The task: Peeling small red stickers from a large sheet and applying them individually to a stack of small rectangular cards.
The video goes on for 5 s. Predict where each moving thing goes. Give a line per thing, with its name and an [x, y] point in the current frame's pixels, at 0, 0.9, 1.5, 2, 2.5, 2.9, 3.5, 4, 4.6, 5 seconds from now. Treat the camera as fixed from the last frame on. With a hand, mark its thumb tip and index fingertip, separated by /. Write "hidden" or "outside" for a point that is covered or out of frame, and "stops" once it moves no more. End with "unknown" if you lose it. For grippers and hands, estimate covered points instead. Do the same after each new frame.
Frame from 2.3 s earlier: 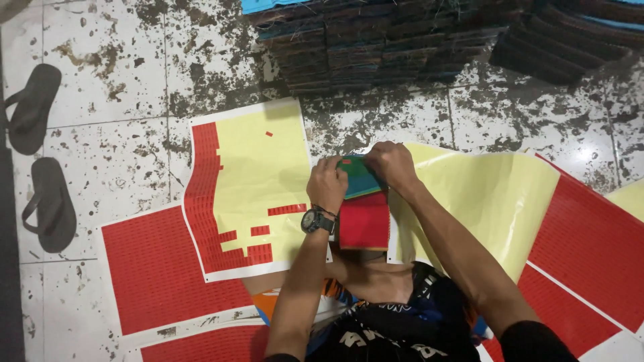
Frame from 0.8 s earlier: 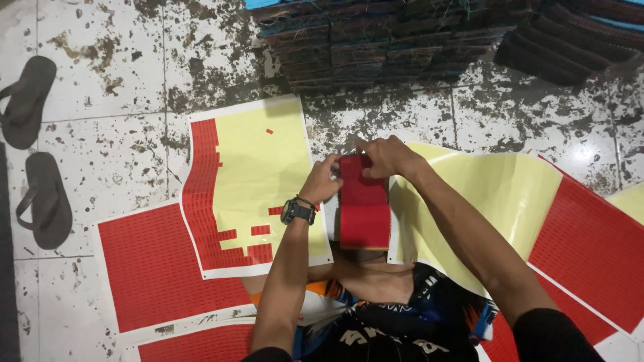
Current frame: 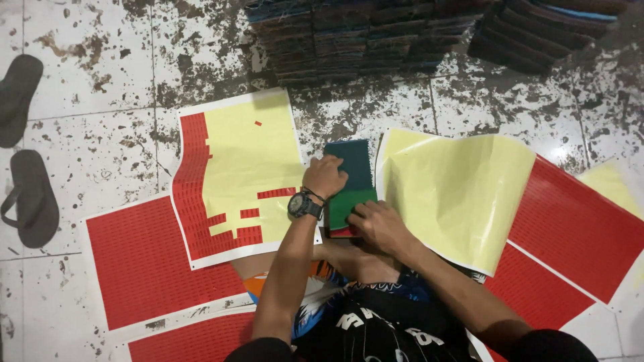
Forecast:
yellow backing sheet partly covered with red stickers: [243, 179] [243, 179] [243, 179] [243, 179] [243, 179] [243, 179] [243, 179] [243, 179] [245, 195] [242, 195]
left hand: [343, 173]/[343, 161] [340, 189]/[321, 177] [343, 189]/[326, 173] [343, 190]/[327, 168] [344, 189]/[330, 167] [344, 187]/[333, 166] [340, 179]/[328, 160] [233, 214]/[241, 201] [273, 271]/[268, 242] [283, 254]/[273, 229]
right hand: [356, 228]/[354, 223] [354, 184]/[362, 168] [354, 163]/[354, 140] [355, 160]/[352, 158] [352, 169]/[346, 152] [356, 171]/[344, 149] [344, 168]/[340, 154] [308, 215]/[299, 192] [308, 270]/[296, 253] [286, 251]/[285, 230]

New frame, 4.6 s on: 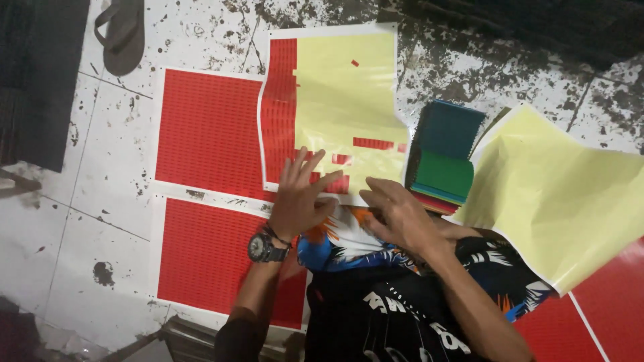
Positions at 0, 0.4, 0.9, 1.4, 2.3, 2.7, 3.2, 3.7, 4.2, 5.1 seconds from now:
yellow backing sheet partly covered with red stickers: [334, 115] [333, 113] [340, 111] [342, 108] [342, 109] [342, 106] [341, 106] [343, 104] stops
left hand: [334, 202]/[343, 173] [351, 191]/[354, 162] [358, 198]/[363, 167] [364, 190]/[359, 174] [352, 189]/[357, 167] [360, 188]/[342, 159] [344, 188]/[341, 156] [346, 186]/[349, 155] [345, 187]/[350, 155] [359, 177]/[329, 148]
right hand: [366, 218]/[361, 195] [351, 189]/[359, 168] [363, 191]/[364, 180] [370, 187]/[368, 178] [359, 187]/[361, 180] [362, 200]/[359, 182] [357, 184]/[361, 171] [360, 186]/[360, 174] [356, 180]/[360, 176] [390, 182]/[379, 170]

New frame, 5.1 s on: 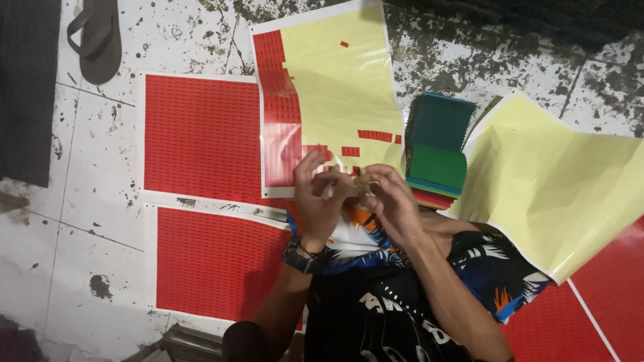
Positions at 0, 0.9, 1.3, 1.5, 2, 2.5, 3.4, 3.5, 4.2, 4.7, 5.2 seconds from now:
small red sticker: hidden hidden hidden hidden hidden hidden hidden hidden [440, 101] [454, 89] hidden
left hand: [348, 180]/[315, 151] [337, 172]/[335, 146] [332, 184]/[319, 154] [343, 182]/[311, 154] [337, 179]/[330, 144] [341, 176]/[323, 146] [342, 181]/[326, 148] [341, 180]/[326, 147] [422, 112]/[442, 121] [453, 95]/[447, 121] [421, 114]/[423, 109]
right hand: [380, 182]/[370, 170] [350, 184]/[352, 173] [346, 193]/[350, 178] [343, 198]/[344, 171] [342, 184]/[345, 171] [345, 194]/[351, 174] [344, 187]/[343, 184] [344, 187]/[345, 183] [436, 145]/[450, 132] [464, 128]/[463, 125] [454, 118]/[451, 117]

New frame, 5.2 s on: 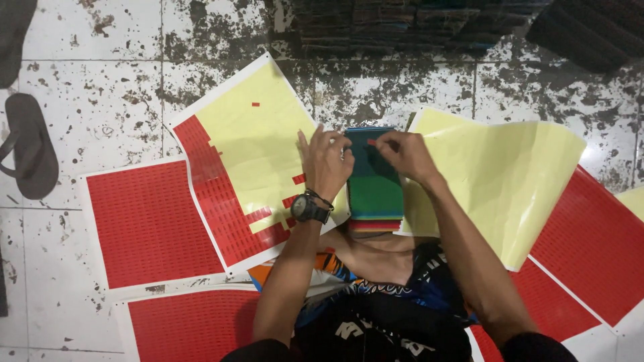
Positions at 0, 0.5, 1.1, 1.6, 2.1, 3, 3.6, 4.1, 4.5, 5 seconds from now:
small red sticker: [371, 143] [355, 137] hidden hidden hidden hidden hidden hidden hidden hidden
small red sticker: hidden hidden hidden [337, 144] [354, 144] [353, 137] hidden hidden hidden hidden
left hand: [346, 151]/[347, 146] [349, 154]/[347, 150] [349, 154]/[353, 139] [336, 153]/[341, 123] [342, 153]/[357, 127] [349, 147]/[352, 143] [344, 147]/[351, 136] [334, 144]/[347, 122] [336, 141]/[347, 123] [347, 148]/[349, 142]
right hand: [377, 146]/[375, 145] [363, 137]/[359, 138] [361, 140]/[367, 133] [365, 142]/[368, 144] [360, 146]/[360, 141] [359, 140]/[360, 142] [364, 137]/[367, 136] [361, 148]/[360, 140] [362, 147]/[360, 146] [360, 137]/[363, 142]

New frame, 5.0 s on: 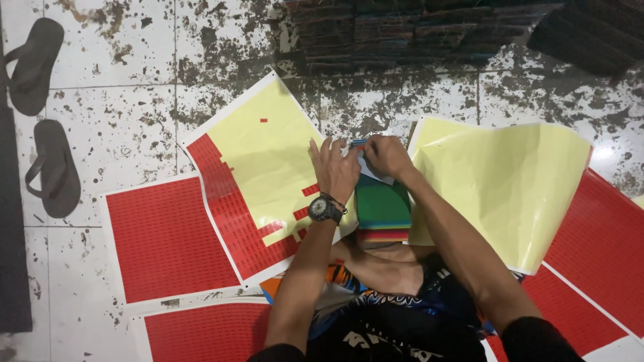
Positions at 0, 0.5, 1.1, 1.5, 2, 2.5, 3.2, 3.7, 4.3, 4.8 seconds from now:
left hand: [354, 158]/[355, 152] [343, 158]/[351, 139] [344, 156]/[352, 135] [350, 155]/[353, 149] [352, 157]/[358, 150] [344, 153]/[350, 143] [364, 131]/[369, 124] [357, 162]/[355, 155] [359, 161]/[362, 151] [358, 164]/[362, 154]
right hand: [366, 146]/[369, 151] [370, 150]/[374, 150] [367, 161]/[364, 157] [367, 150]/[364, 152] [367, 151]/[369, 152] [369, 150]/[373, 149] [366, 162]/[363, 158] [367, 150]/[368, 152] [365, 149]/[367, 153] [376, 151]/[377, 140]

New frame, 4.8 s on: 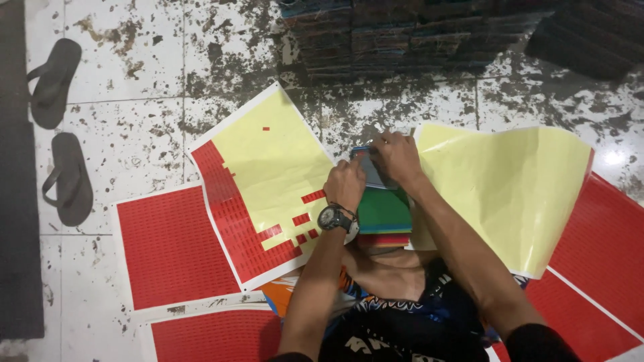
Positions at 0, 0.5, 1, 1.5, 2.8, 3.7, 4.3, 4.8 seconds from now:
yellow backing sheet partly covered with red stickers: [270, 185] [270, 185] [270, 185] [270, 185] [273, 183] [264, 195] [265, 192] [262, 198]
small red sticker: hidden hidden hidden hidden [307, 242] [295, 244] [284, 236] hidden
left hand: [358, 170]/[361, 160] [351, 160]/[358, 153] [355, 174]/[360, 170] [354, 212]/[359, 203] [298, 256]/[293, 236] [293, 251]/[291, 248] [297, 262]/[282, 239] [291, 262]/[259, 249]
right hand: [375, 157]/[376, 146] [377, 174]/[378, 166] [382, 190]/[372, 171] [383, 181]/[371, 172] [306, 249]/[305, 233] [304, 254]/[302, 230] [304, 254]/[303, 247] [303, 260]/[301, 234]

